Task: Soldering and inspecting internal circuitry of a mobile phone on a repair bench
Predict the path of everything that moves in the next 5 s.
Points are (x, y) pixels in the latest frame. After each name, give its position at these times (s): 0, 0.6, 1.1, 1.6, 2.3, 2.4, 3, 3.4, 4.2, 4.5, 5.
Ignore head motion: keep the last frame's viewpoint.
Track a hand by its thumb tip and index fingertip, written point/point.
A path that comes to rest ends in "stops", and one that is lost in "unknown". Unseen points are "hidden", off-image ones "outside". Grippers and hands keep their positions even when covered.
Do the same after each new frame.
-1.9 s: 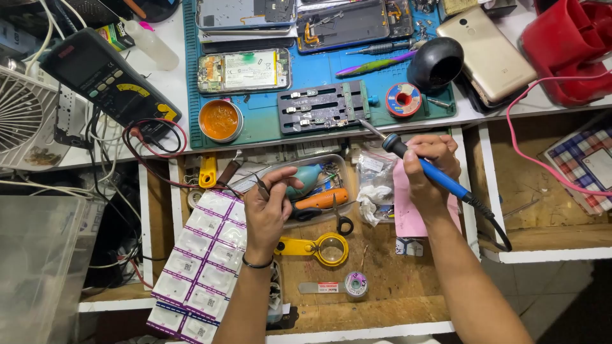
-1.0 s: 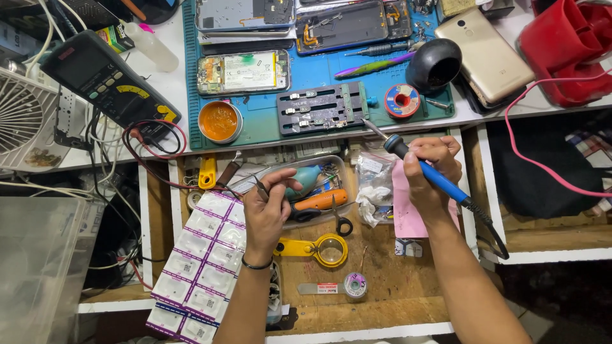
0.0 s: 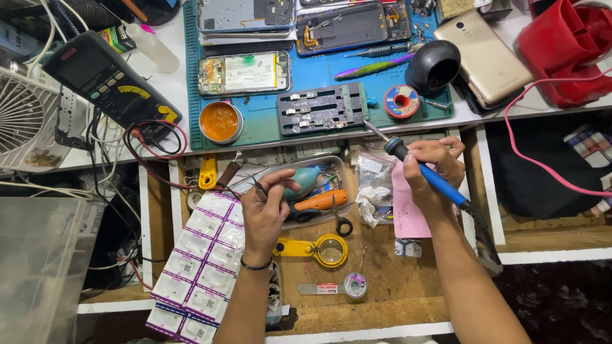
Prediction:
blue soldering iron: (425, 170) (418, 177) (426, 174) (417, 175) (419, 171) (424, 168) (419, 173) (433, 161) (414, 171) (419, 171) (441, 162)
right hand: (403, 154)/(410, 159) (394, 160)/(398, 166) (404, 158)/(408, 162) (396, 160)/(400, 163) (400, 158)/(404, 160) (406, 154)/(411, 157) (398, 157)/(402, 160) (418, 145)/(419, 148) (393, 156)/(397, 160) (402, 154)/(405, 158) (432, 143)/(434, 152)

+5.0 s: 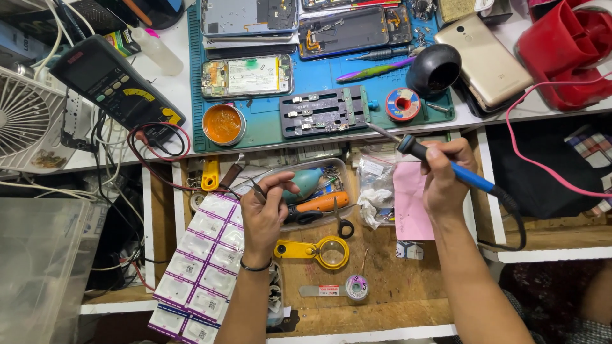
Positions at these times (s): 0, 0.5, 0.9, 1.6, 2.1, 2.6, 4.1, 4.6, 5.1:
blue soldering iron: (442, 164) (459, 157) (450, 158) (408, 179) (401, 179) stops
metal tweezers: (259, 188) (260, 188) (259, 186) (305, 148) (311, 136) (316, 130) stops
left hand: (279, 189)/(294, 176) (279, 188)/(293, 176) (279, 185)/(291, 172) (308, 160)/(301, 142) (304, 147)/(307, 131) (306, 136)/(317, 127) stops
right hand: (433, 146)/(435, 154) (457, 139)/(459, 149) (446, 141)/(444, 145) (388, 165)/(394, 165) (384, 166)/(387, 165) (381, 166)/(385, 164) (380, 165)/(382, 165) (379, 165)/(382, 166) (385, 167)/(387, 166)

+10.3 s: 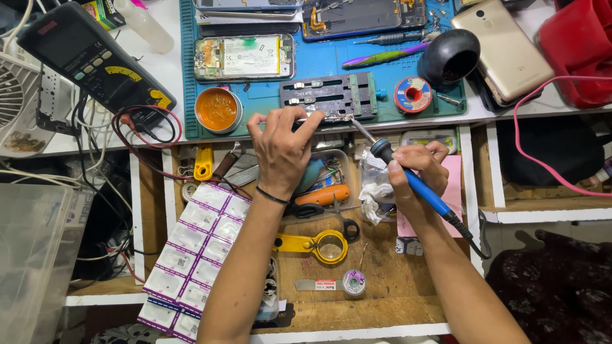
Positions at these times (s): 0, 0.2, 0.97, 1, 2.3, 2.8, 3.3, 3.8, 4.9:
blue soldering iron: (409, 177) (409, 176) (410, 177) (410, 177) (410, 177) (440, 176) (460, 181) (469, 178) (464, 174)
metal tweezers: (321, 119) (321, 119) (321, 119) (321, 119) (321, 119) (320, 119) (327, 225) (317, 258) (311, 182)
yellow folding magnifying glass: (316, 246) (316, 246) (316, 246) (316, 246) (316, 246) (316, 246) (316, 246) (325, 259) (334, 140)
left hand: (307, 122)/(319, 118) (306, 123)/(320, 118) (306, 122)/(319, 117) (306, 122)/(319, 117) (305, 122)/(319, 117) (304, 121)/(318, 116) (326, 234)/(312, 228) (302, 260)/(302, 255) (324, 157)/(305, 170)
right hand: (391, 161)/(393, 160) (391, 161)/(394, 160) (391, 161)/(394, 160) (391, 161)/(394, 160) (391, 159)/(394, 160) (431, 162)/(433, 160) (453, 163)/(453, 157) (466, 163)/(469, 164) (464, 161)/(469, 166)

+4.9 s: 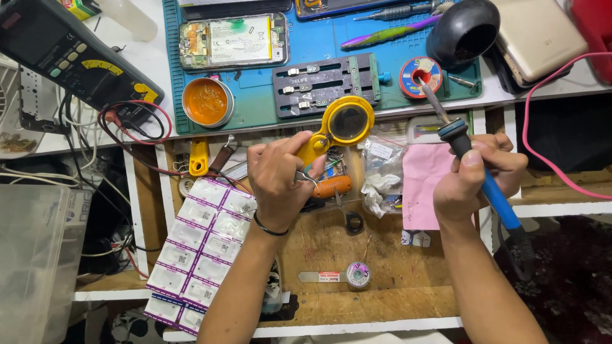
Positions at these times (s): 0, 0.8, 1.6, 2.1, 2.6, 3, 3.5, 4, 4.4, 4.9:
blue soldering iron: (476, 168) (476, 168) (475, 167) (475, 167) (476, 168) (475, 168) (479, 170) (478, 177) (468, 174) (435, 170)
metal tweezers: (308, 179) (311, 182) (313, 184) (313, 184) (308, 183) (307, 184) (315, 225) (311, 247) (315, 188) (310, 167)
yellow folding magnifying glass: (333, 132) (335, 134) (335, 136) (335, 136) (330, 135) (330, 135) (351, 205) (319, 250) (310, 245) (310, 245)
left hand: (321, 151)/(300, 167) (324, 154)/(303, 171) (323, 154)/(304, 173) (322, 155)/(304, 172) (318, 154)/(300, 173) (318, 155)/(298, 175) (339, 225)/(309, 222) (322, 268)/(302, 247) (307, 199)/(328, 177) (304, 175)/(309, 158)
right hand: (476, 154)/(482, 158) (475, 153)/(481, 158) (474, 153)/(481, 158) (474, 153)/(480, 156) (474, 153)/(480, 156) (473, 152)/(480, 157) (479, 157)/(483, 158) (476, 160)/(479, 161) (457, 154)/(458, 149) (416, 149)/(419, 152)

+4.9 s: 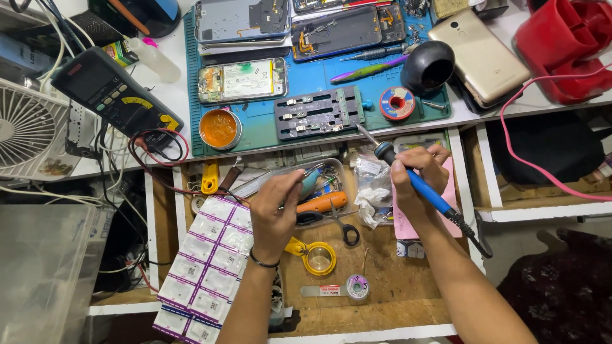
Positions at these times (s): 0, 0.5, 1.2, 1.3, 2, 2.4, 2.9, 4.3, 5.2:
blue soldering iron: (412, 177) (408, 176) (409, 176) (411, 176) (408, 175) (411, 176) (476, 141) (476, 122) (404, 185)
right hand: (394, 159)/(397, 162) (390, 159)/(393, 162) (392, 159)/(395, 162) (394, 159)/(397, 161) (392, 159)/(395, 161) (394, 159)/(397, 163) (471, 123)/(472, 126) (458, 101)/(455, 112) (392, 168)/(394, 169)

